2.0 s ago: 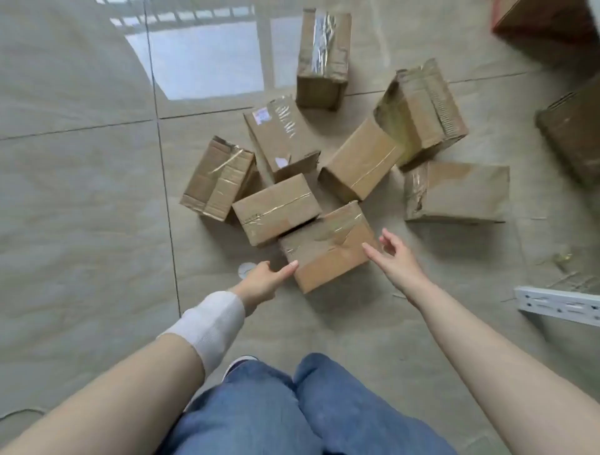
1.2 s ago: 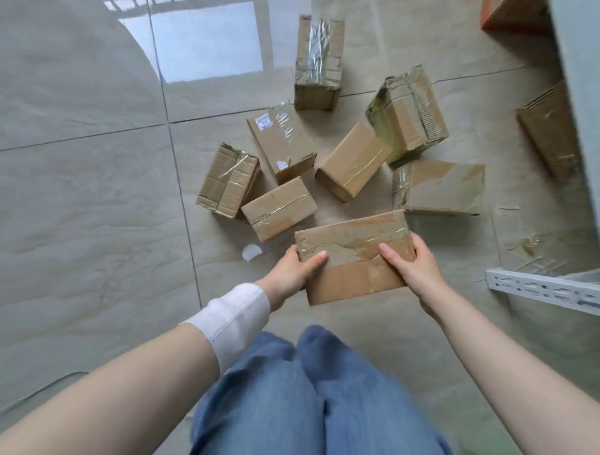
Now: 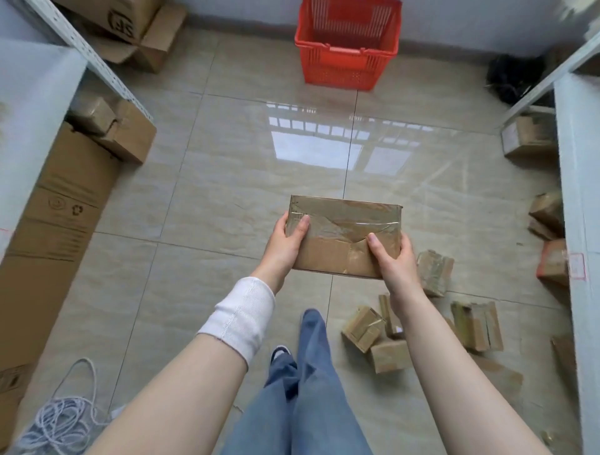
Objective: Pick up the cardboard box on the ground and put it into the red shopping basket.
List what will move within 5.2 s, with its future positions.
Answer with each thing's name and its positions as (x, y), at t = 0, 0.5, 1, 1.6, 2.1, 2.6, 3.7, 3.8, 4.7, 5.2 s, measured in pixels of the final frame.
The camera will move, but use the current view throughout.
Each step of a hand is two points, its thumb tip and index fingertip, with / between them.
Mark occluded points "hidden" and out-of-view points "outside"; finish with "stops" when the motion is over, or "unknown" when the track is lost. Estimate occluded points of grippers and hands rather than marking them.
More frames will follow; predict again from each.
cardboard box with wide tape along one side: (345, 236) (345, 78) outside outside (339, 10) (330, 45) stops
left hand: (313, 215)/(300, 210) (321, 37)/(301, 69) outside outside (326, 4)/(319, 9) (319, 39)/(314, 42) outside outside outside (405, 46)/(401, 60)
right hand: (369, 234)/(392, 224) (366, 65)/(385, 73) outside outside (348, 6)/(353, 12) (338, 43)/(342, 47) outside outside outside (432, 49)/(439, 70)

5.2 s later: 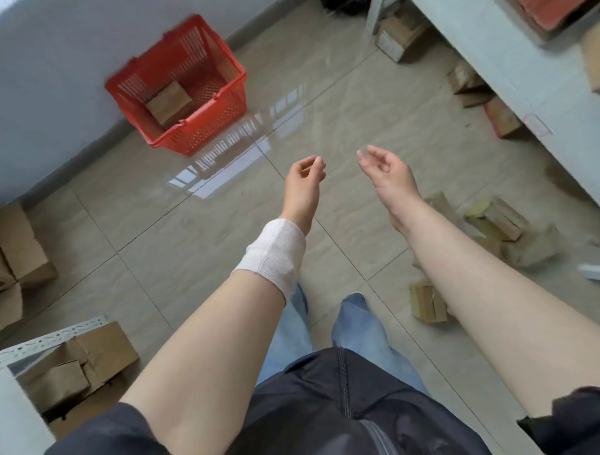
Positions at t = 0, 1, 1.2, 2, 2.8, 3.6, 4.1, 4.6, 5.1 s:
wide two-tone cardboard box: (533, 246) (533, 246) (533, 246) (533, 246) (533, 246) (533, 246) (524, 240) (597, 257) outside
left hand: (320, 160)/(318, 161) outside outside (538, 341)/(524, 332) outside (543, 249)/(520, 247) (527, 243)/(505, 240) outside/(586, 250) outside
right hand: (355, 154)/(365, 149) outside outside outside/(595, 397) outside (569, 241)/(567, 237) (550, 239)/(547, 236) outside outside

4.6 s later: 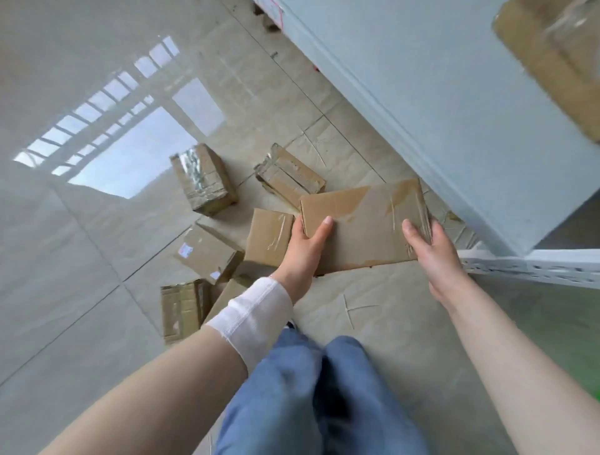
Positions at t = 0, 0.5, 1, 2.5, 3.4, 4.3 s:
wide two-tone cardboard box: (366, 227) (165, 337) hidden outside outside outside
left hand: (330, 219)/(321, 212) outside/(27, 268) unknown
right hand: (403, 219)/(407, 207) (306, 316)/(350, 204) unknown

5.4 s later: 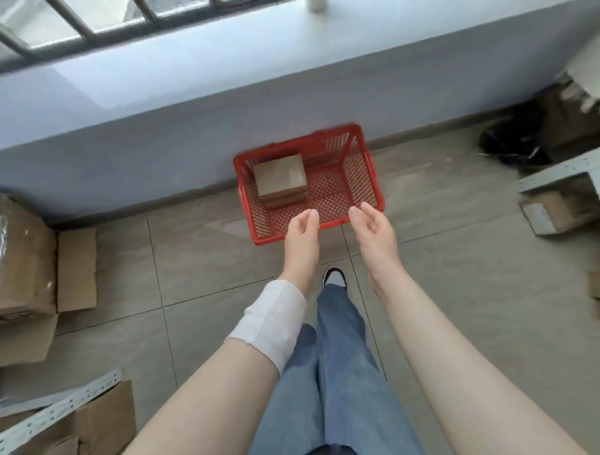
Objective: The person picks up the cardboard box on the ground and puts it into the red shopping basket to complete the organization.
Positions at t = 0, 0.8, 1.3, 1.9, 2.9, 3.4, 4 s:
left hand: (315, 212)/(312, 211) outside outside outside outside outside outside
right hand: (349, 210)/(360, 202) outside outside outside outside outside outside

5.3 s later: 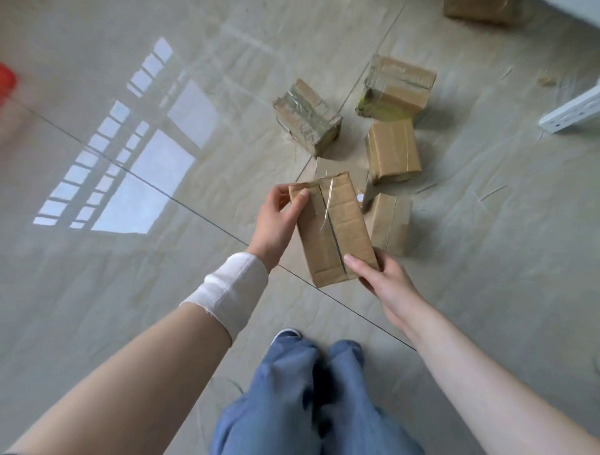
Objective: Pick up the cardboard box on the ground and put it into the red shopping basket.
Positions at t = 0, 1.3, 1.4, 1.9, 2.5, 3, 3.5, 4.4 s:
small creased cardboard box with taped center seam: (333, 229) outside outside outside outside outside outside outside
left hand: (307, 189)/(304, 190) outside outside outside outside outside outside outside
right hand: (341, 257)/(347, 245) outside outside outside outside outside outside outside

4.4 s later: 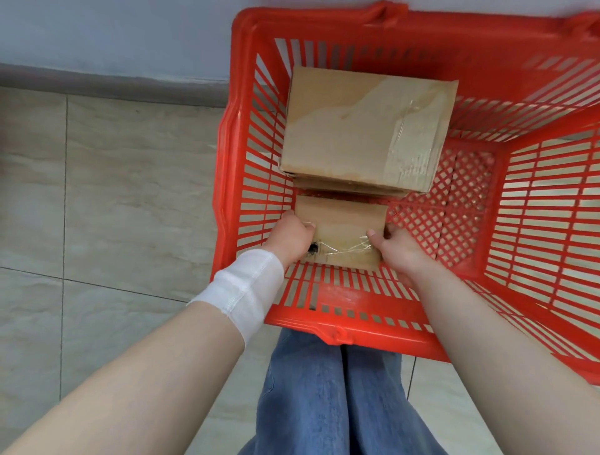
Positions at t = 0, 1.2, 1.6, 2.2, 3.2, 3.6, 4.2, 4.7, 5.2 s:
small creased cardboard box with taped center seam: (339, 232) (334, 217) (334, 217) (334, 217) (334, 217) (334, 217) (334, 217) (334, 217) hidden

